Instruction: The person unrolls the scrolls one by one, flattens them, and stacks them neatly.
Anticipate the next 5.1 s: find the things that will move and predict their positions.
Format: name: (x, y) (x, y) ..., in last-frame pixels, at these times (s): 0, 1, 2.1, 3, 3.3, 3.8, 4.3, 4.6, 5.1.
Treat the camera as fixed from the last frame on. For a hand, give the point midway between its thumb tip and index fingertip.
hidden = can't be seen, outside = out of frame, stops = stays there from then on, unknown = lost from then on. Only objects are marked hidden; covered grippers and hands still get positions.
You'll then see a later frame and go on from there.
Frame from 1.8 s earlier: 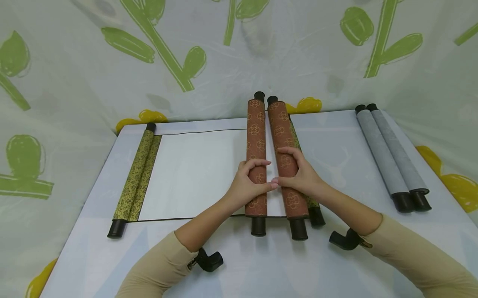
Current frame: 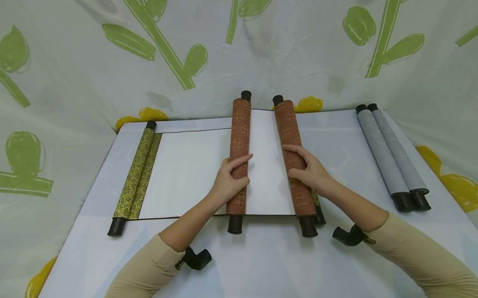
reddish-brown patterned scroll: (267, 159) (264, 161) (262, 160) (260, 161) stops
left hand: (249, 167) (239, 167) (233, 164) (225, 165) (228, 166) (221, 168) (216, 164) (213, 164) (208, 161)
right hand: (285, 159) (288, 158) (294, 151) (293, 157) (289, 161) (295, 160) (295, 160) (298, 159) (305, 152)

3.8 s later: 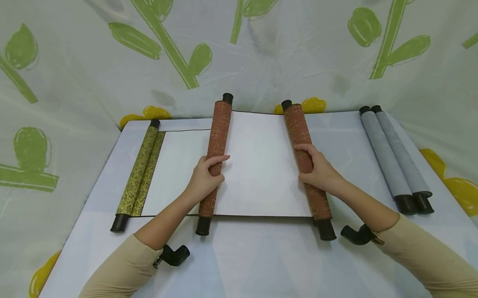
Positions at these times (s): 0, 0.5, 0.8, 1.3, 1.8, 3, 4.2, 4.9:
reddish-brown patterned scroll: (261, 162) (259, 161) (259, 162) (260, 161) (258, 163) (253, 162) (250, 162) (248, 164)
left hand: (223, 167) (219, 163) (215, 163) (210, 160) (204, 163) (194, 160) (181, 159) (179, 162)
right hand: (297, 160) (298, 160) (301, 159) (307, 152) (305, 154) (308, 155) (313, 156) (316, 156)

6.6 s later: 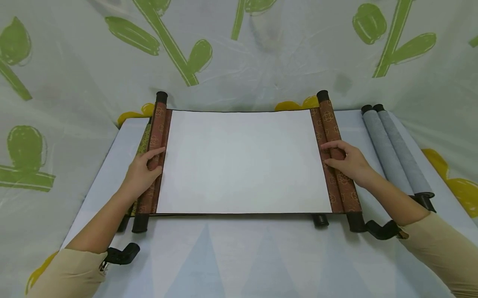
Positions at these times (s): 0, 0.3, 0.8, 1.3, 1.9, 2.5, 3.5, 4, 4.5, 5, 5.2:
reddish-brown patterned scroll: (244, 161) (241, 158) (232, 161) (230, 165) (232, 167) stops
left hand: (159, 157) (149, 151) (137, 154) (138, 158) (143, 165) (154, 155) (199, 143) (229, 138) (263, 136) (300, 142) (311, 145)
right hand: (324, 153) (323, 150) (312, 151) (305, 153) (312, 152) (313, 150) (326, 146) (337, 143) (350, 143) (369, 144) (378, 146)

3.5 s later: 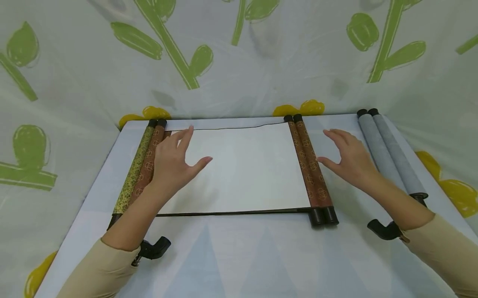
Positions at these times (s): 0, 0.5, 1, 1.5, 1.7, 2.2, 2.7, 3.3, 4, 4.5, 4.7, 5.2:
left hand: (201, 143) (229, 138) (262, 136) (297, 142) (308, 146) (322, 160) (333, 170) (349, 179) (381, 191) (396, 205) (400, 204) (394, 201)
right hand: (322, 147) (333, 144) (345, 144) (363, 145) (372, 147) (390, 157) (404, 165) (407, 172) (406, 180) (406, 181) (405, 179) (397, 185)

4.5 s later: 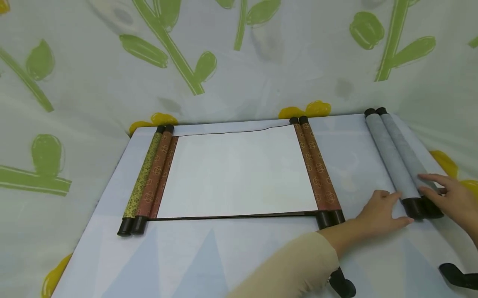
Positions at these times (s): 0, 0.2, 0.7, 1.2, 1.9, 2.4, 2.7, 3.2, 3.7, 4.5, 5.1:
light gray scroll: (401, 158) (400, 158) (393, 159) (389, 163) (387, 164) (379, 172) (375, 174) (370, 164) (353, 159) (329, 158) (307, 154)
left hand: (408, 207) (412, 206) (406, 203) (394, 193) (387, 186) (386, 183) (384, 185) (377, 178) (358, 173) (334, 172) (313, 166)
right hand: (419, 181) (417, 180) (409, 186) (403, 191) (392, 179) (387, 183) (384, 183) (376, 174) (356, 170) (329, 163) (306, 155)

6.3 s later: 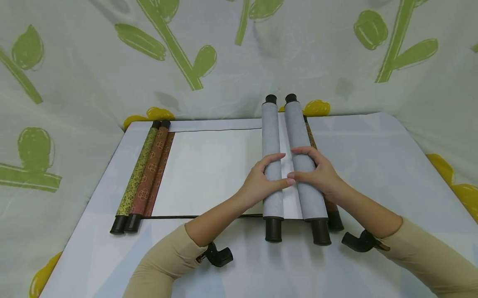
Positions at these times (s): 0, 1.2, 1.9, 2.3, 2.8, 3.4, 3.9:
light gray scroll: (288, 165) (283, 163) (279, 162) (277, 162) stops
left hand: (287, 166) (275, 169) (263, 166) (260, 165) (253, 163) (251, 166) (243, 164)
right hand: (290, 162) (287, 162) (294, 158) (291, 161) (298, 157) (292, 162) (303, 155)

